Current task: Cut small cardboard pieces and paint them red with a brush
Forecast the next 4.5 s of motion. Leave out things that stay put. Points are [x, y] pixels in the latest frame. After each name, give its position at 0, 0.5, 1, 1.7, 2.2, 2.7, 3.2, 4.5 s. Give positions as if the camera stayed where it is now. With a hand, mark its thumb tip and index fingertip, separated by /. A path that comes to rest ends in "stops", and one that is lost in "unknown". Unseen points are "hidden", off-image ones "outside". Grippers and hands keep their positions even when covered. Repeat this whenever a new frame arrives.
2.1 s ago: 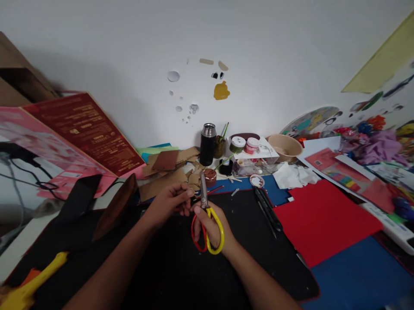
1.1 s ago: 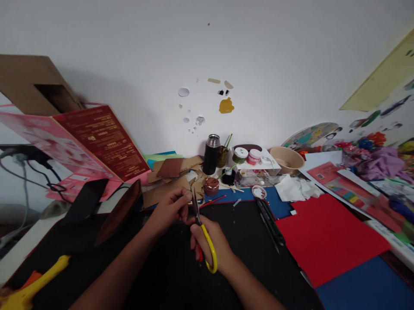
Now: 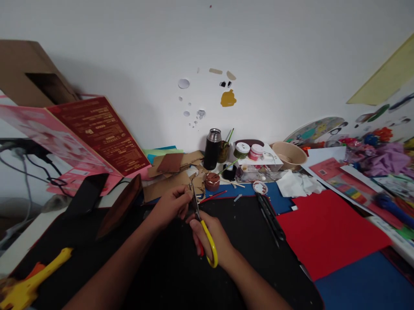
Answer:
red and yellow scissors: [201, 222] [201, 223] [202, 222] [201, 222] [201, 223] [202, 220] [196, 227] [190, 238]
left hand: [197, 194]/[188, 203] [197, 194]/[188, 203] [197, 195]/[188, 203] [196, 195]/[188, 203] [196, 195]/[189, 204] [183, 183]/[180, 190] [186, 185]/[187, 183] [190, 201]/[191, 203]
right hand: [189, 219]/[186, 226] [189, 219]/[186, 227] [189, 218]/[187, 228] [188, 218]/[191, 229] [187, 219]/[188, 229] [191, 214]/[189, 224] [181, 228]/[185, 236] [194, 250]/[193, 240]

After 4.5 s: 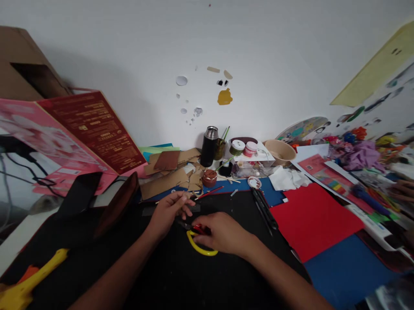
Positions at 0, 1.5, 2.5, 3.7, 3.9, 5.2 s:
red and yellow scissors: [191, 231] [192, 235] [192, 235] [200, 233] [199, 226] [199, 203]
small round cardboard piece: hidden [195, 204] [192, 201] hidden hidden [182, 189]
left hand: [191, 196]/[190, 198] [198, 209]/[199, 200] [195, 200]/[194, 205] [175, 187]/[176, 193] [171, 186]/[172, 191] [184, 189]/[180, 190]
right hand: [195, 242]/[194, 233] [197, 199]/[199, 207] [197, 208]/[197, 213] [202, 241]/[201, 232] [207, 232]/[200, 224] [199, 196]/[192, 203]

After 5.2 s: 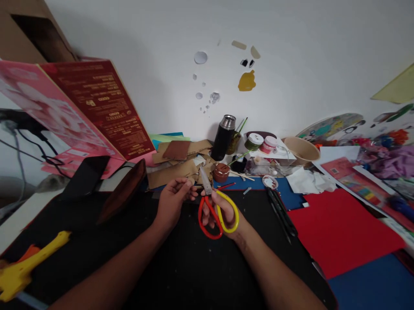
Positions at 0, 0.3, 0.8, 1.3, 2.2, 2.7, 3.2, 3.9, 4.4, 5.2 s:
red and yellow scissors: [212, 198] [212, 197] [213, 196] [212, 196] [220, 191] [219, 192] [222, 193] [209, 205] [206, 207] [205, 208]
left hand: [195, 182]/[190, 182] [196, 183]/[191, 181] [195, 181]/[189, 182] [193, 180]/[186, 179] [202, 188]/[197, 192] [213, 197]/[209, 206] [198, 182]/[193, 190] [190, 175]/[186, 192] [191, 177]/[187, 192] [192, 179]/[188, 191]
right hand: [212, 191]/[203, 198] [220, 182]/[206, 212] [229, 181]/[205, 208] [232, 182]/[197, 198] [233, 182]/[203, 182] [235, 177]/[201, 187] [235, 179]/[202, 186] [199, 205]/[192, 202] [193, 208]/[190, 205] [192, 209]/[191, 208]

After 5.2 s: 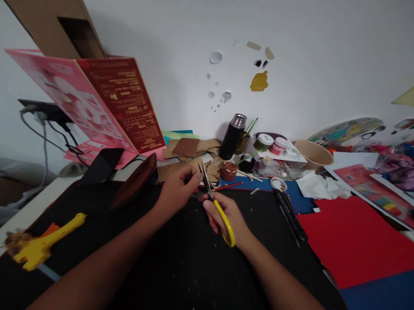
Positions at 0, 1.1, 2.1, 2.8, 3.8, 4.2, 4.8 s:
red and yellow scissors: [213, 201] [212, 202] [213, 200] [227, 192] [223, 195] [217, 200] [218, 200]
small round cardboard piece: [200, 175] [199, 176] [197, 171] [209, 183] [204, 177] [200, 174] [203, 173]
left hand: [201, 173]/[196, 184] [202, 174]/[196, 185] [202, 168]/[195, 180] [216, 186]/[212, 178] [209, 176]/[203, 179] [205, 172]/[198, 172] [207, 173]/[204, 177]
right hand: [201, 201]/[198, 201] [198, 203]/[198, 204] [204, 200]/[198, 201] [217, 185]/[214, 190] [221, 188]/[206, 189] [227, 197]/[199, 185] [211, 194]/[203, 199]

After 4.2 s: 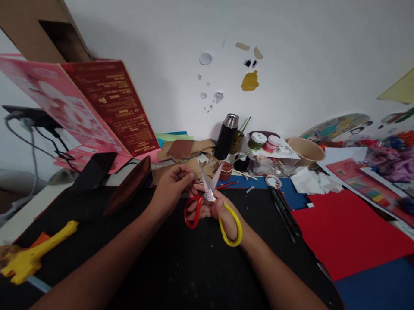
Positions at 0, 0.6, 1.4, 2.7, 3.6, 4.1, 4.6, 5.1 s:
left hand: [199, 173]/[192, 173] [200, 174]/[198, 178] [198, 173]/[193, 188] [199, 178]/[194, 189] [201, 178]/[195, 189] [197, 173]/[191, 186] [198, 176]/[190, 188] [201, 180]/[192, 192]
right hand: [220, 197]/[193, 186] [205, 195]/[198, 200] [198, 202]/[195, 205] [196, 202]/[198, 210] [197, 200]/[200, 212] [217, 194]/[196, 194] [205, 196]/[199, 203] [198, 203]/[197, 210]

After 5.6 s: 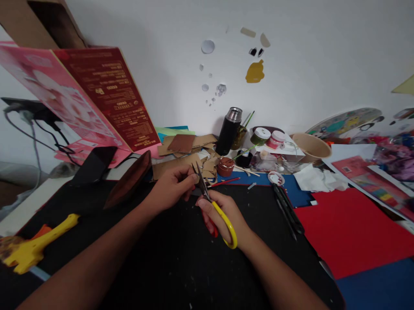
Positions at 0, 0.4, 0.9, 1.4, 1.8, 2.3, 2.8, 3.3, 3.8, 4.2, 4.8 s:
red and yellow scissors: [212, 202] [211, 202] [211, 202] [210, 202] [216, 195] [221, 192] stops
small round cardboard piece: [197, 177] [197, 177] [197, 177] [197, 178] [197, 172] [208, 186] [209, 186] [209, 185] [208, 185] [207, 183] [209, 187]
left hand: [201, 176]/[191, 187] [201, 176]/[193, 187] [201, 176]/[193, 186] [200, 177]/[193, 186] [201, 171]/[193, 185] [212, 183]/[202, 195] [212, 193]/[212, 180] [208, 190]/[215, 180] [210, 188]/[218, 180] [209, 186]/[215, 176] [213, 188]/[215, 181]
right hand: [196, 201]/[199, 208] [195, 201]/[200, 209] [194, 201]/[202, 211] [195, 199]/[202, 210] [205, 188]/[203, 200] [209, 184]/[211, 196] [210, 184]/[212, 194] [213, 182]/[216, 194] [210, 184]/[211, 193] [210, 183]/[210, 193] [212, 182]/[214, 194]

